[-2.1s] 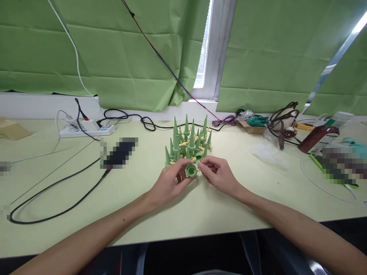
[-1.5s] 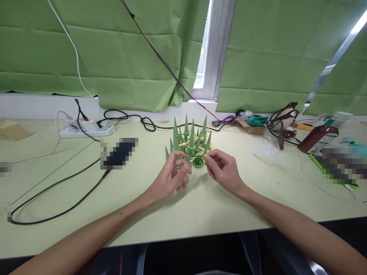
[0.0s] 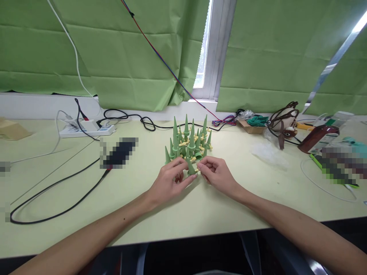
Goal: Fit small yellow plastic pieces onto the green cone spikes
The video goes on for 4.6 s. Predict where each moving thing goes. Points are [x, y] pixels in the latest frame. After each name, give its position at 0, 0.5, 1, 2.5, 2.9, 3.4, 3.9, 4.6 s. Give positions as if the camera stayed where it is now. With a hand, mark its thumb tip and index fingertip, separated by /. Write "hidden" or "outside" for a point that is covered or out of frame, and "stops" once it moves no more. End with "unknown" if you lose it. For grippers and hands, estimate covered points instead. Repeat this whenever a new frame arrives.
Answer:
green cone spike with yellow valve: [191, 169] [196, 162] [194, 175] [196, 166] [192, 169] [191, 168] [192, 174] [198, 172]
left hand: [195, 176]/[189, 177] [189, 165]/[186, 166] [194, 168]/[192, 185] [192, 166]/[188, 171] [194, 168]/[190, 179] [195, 174]/[187, 179] [189, 177]/[196, 174] [193, 163]/[190, 180]
right hand: [197, 163]/[201, 172] [203, 157]/[205, 165] [201, 165]/[199, 169] [204, 160]/[205, 166] [200, 166]/[199, 171] [198, 166]/[200, 173] [195, 165]/[199, 173] [202, 161]/[202, 167]

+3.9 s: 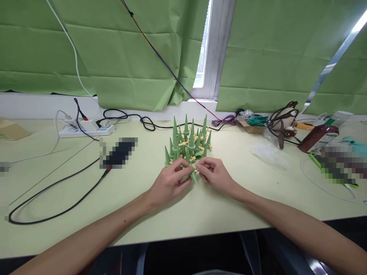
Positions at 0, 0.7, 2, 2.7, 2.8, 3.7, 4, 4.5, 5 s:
left hand: [189, 177]/[196, 174] [192, 163]/[190, 180] [188, 177]/[192, 171] [195, 168]/[192, 176] [196, 168]/[192, 176] [192, 179]/[199, 173] [192, 173]/[191, 165] [193, 166]/[190, 181] [197, 175]/[190, 175]
right hand: [195, 165]/[199, 173] [201, 161]/[202, 167] [196, 164]/[200, 173] [198, 168]/[197, 173] [198, 169]/[197, 174] [195, 165]/[199, 175] [199, 161]/[201, 169] [199, 162]/[200, 168] [199, 164]/[200, 172]

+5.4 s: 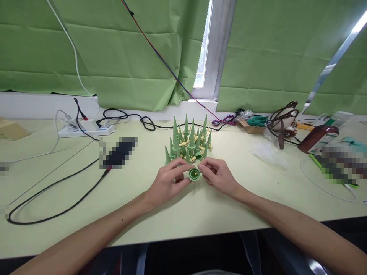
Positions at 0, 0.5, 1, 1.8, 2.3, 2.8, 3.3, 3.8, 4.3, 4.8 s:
left hand: [191, 176]/[196, 172] [192, 165]/[190, 180] [194, 168]/[189, 180] [190, 177]/[197, 172] [192, 178]/[199, 171] [193, 175]/[190, 183] [197, 172]/[191, 179] [194, 172]/[189, 181] [193, 165]/[188, 177] [194, 167]/[188, 181]
right hand: [198, 165]/[201, 175] [201, 162]/[201, 168] [199, 167]/[199, 173] [195, 165]/[201, 175] [194, 167]/[200, 175] [195, 167]/[200, 176] [197, 168]/[199, 176] [195, 169]/[200, 176] [192, 175]/[200, 179] [187, 184]/[199, 184]

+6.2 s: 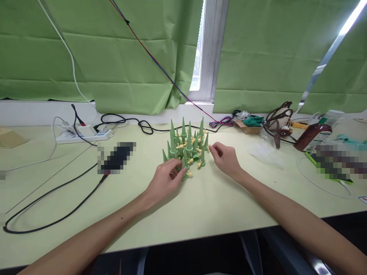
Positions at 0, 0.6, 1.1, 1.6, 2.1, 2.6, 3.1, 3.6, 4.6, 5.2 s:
small yellow plastic cap: hidden [216, 159] [214, 152] [195, 174] [192, 173] [192, 172] [197, 164] [197, 165] [199, 165] [195, 167]
left hand: [186, 169]/[184, 172] [184, 167]/[182, 170] [181, 162]/[176, 167] [186, 170]/[186, 173] [187, 175]/[189, 177] [186, 171]/[186, 174] [186, 168]/[182, 162] [188, 174]/[182, 180] [187, 171]/[189, 168] [187, 172]/[190, 168]
right hand: [210, 147]/[213, 155] [214, 157]/[215, 158] [214, 151]/[214, 151] [196, 177]/[197, 174] [194, 178]/[193, 173] [194, 174]/[193, 175] [197, 166]/[198, 168] [198, 167]/[197, 168] [201, 166]/[201, 171] [196, 168]/[195, 170]

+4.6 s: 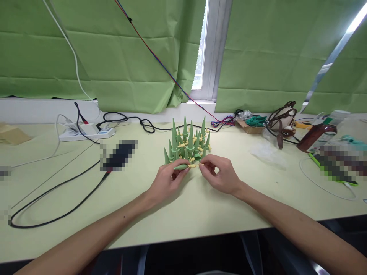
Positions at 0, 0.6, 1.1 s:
right hand: [202, 165]/[203, 170] [197, 167]/[196, 169] [197, 170]/[193, 172]

